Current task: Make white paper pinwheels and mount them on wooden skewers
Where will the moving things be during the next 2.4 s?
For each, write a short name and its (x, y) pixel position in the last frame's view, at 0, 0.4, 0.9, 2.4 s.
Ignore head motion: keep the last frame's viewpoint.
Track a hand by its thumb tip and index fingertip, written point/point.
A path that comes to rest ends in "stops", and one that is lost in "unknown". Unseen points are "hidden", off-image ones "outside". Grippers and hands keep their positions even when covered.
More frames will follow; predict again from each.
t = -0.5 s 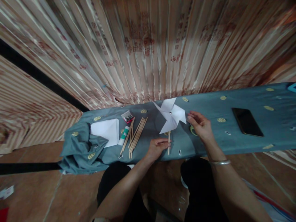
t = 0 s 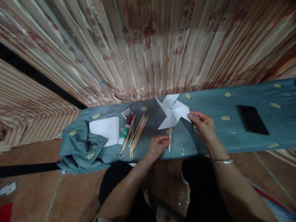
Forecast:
white paper pinwheel on a skewer: (172, 112) (169, 111) (169, 111) (165, 104)
left hand: (174, 142)/(172, 138) (172, 141)/(170, 138) (172, 140)/(170, 137) (174, 132)/(172, 130)
right hand: (187, 116)/(189, 114) (180, 119)/(181, 119) (173, 124)/(177, 126) (166, 125)/(166, 128)

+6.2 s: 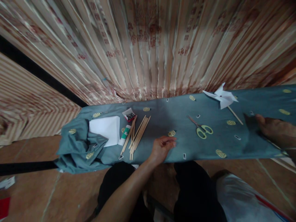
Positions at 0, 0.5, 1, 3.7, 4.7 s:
black smartphone: (271, 127) (275, 134) stops
square white paper sheet: hidden hidden hidden (102, 130) (159, 116)
left hand: (178, 144)/(176, 141) (178, 144)/(178, 140) (178, 144)/(178, 141) (174, 160)/(174, 164) (163, 150)/(167, 147)
right hand: (255, 117)/(260, 124) (232, 115)/(236, 117) (234, 114)/(243, 117) (113, 145)/(115, 148) (176, 118)/(176, 118)

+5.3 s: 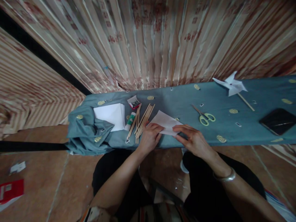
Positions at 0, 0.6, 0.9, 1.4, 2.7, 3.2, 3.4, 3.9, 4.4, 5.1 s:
square white paper sheet: (165, 123) (159, 121) (157, 122) (156, 123) (166, 126) (165, 126) (166, 126) (167, 126) (166, 126) (169, 127)
left hand: (162, 133)/(165, 130) (167, 144)/(168, 130) (167, 147)/(166, 132) (168, 150)/(167, 134) (171, 150)/(172, 134) (171, 150)/(172, 134) (171, 150)/(172, 134) (170, 149)/(172, 134) (168, 149)/(171, 134) (157, 149)/(158, 134)
right hand: (174, 135)/(172, 133) (167, 116)/(165, 116) (164, 117)/(163, 117) (162, 118)/(161, 118) (176, 124)/(175, 124) (175, 123)/(176, 123) (175, 128)/(176, 119) (183, 132)/(185, 121) (184, 137)/(176, 133) (181, 129)/(180, 124)

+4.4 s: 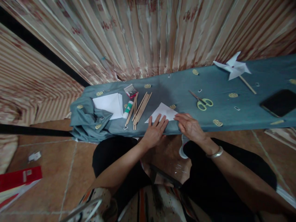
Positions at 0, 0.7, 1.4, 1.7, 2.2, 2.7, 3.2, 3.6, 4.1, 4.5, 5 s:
square white paper sheet: (162, 113) (165, 114) (160, 101) (157, 104) (167, 112) (167, 114) (166, 115) (165, 114) (163, 113) (163, 112) (157, 111)
green-handled scissors: (201, 102) (201, 102) (201, 102) (201, 102) (201, 102) (201, 102) (201, 102) (201, 102) (201, 101) (199, 101) (189, 113)
left hand: (164, 134)/(168, 121) (154, 135)/(155, 121) (160, 111)/(158, 109) (156, 108)/(154, 107) (164, 114)/(163, 113) (162, 109)/(161, 110) (163, 109)/(162, 109) (168, 113)/(166, 114) (166, 112)/(163, 113) (166, 113)/(163, 114) (160, 110)/(157, 111)
right hand: (180, 122)/(172, 119) (177, 115)/(177, 111) (171, 109)/(172, 104) (169, 114)/(169, 109) (179, 104)/(175, 105) (176, 107)/(175, 108) (176, 109)/(175, 109) (175, 110)/(175, 112) (203, 104)/(204, 101) (201, 106)/(201, 103) (186, 117)/(188, 110)

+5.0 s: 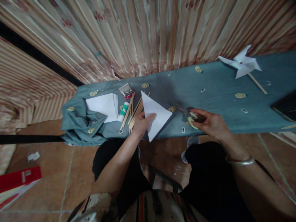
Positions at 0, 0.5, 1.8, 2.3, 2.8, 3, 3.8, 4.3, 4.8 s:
square white paper sheet: (155, 115) (159, 116) (165, 116) (171, 113) (171, 115) (169, 115) (168, 122) (167, 119) (165, 118)
green-handled scissors: (190, 115) (208, 103) (205, 103) stops
left hand: (158, 114)/(155, 114) (162, 116)/(159, 116) (168, 115)/(167, 117) (164, 114)/(154, 99) (163, 122)/(166, 120) (159, 121)/(163, 121) (159, 131)/(164, 130) (158, 127)/(159, 116) (169, 140)/(173, 127)
right hand: (187, 121)/(189, 111) (207, 107)/(213, 101) (182, 110)/(179, 112) (179, 110)/(179, 108) (183, 111)/(182, 106) (183, 117)/(176, 108) (180, 134)/(171, 129) (176, 123)/(174, 119) (174, 118)/(174, 114)

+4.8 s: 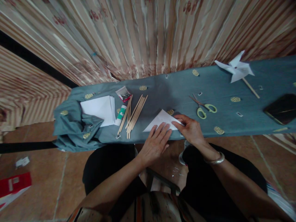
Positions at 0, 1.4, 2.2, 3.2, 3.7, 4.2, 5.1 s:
square white paper sheet: (163, 121) (163, 121) (163, 121) (163, 123) (167, 122) (169, 123) (169, 115)
left hand: (168, 144)/(172, 131) (168, 143)/(168, 128) (167, 143)/(167, 128) (147, 144)/(149, 129) (143, 146)/(145, 132) (149, 148)/(153, 133) (152, 141)/(147, 123)
right hand: (172, 122)/(173, 118) (172, 120)/(173, 117) (169, 127)/(169, 129) (180, 127)/(178, 126) (189, 127)/(185, 126) (191, 128)/(186, 127) (189, 119)/(188, 117)

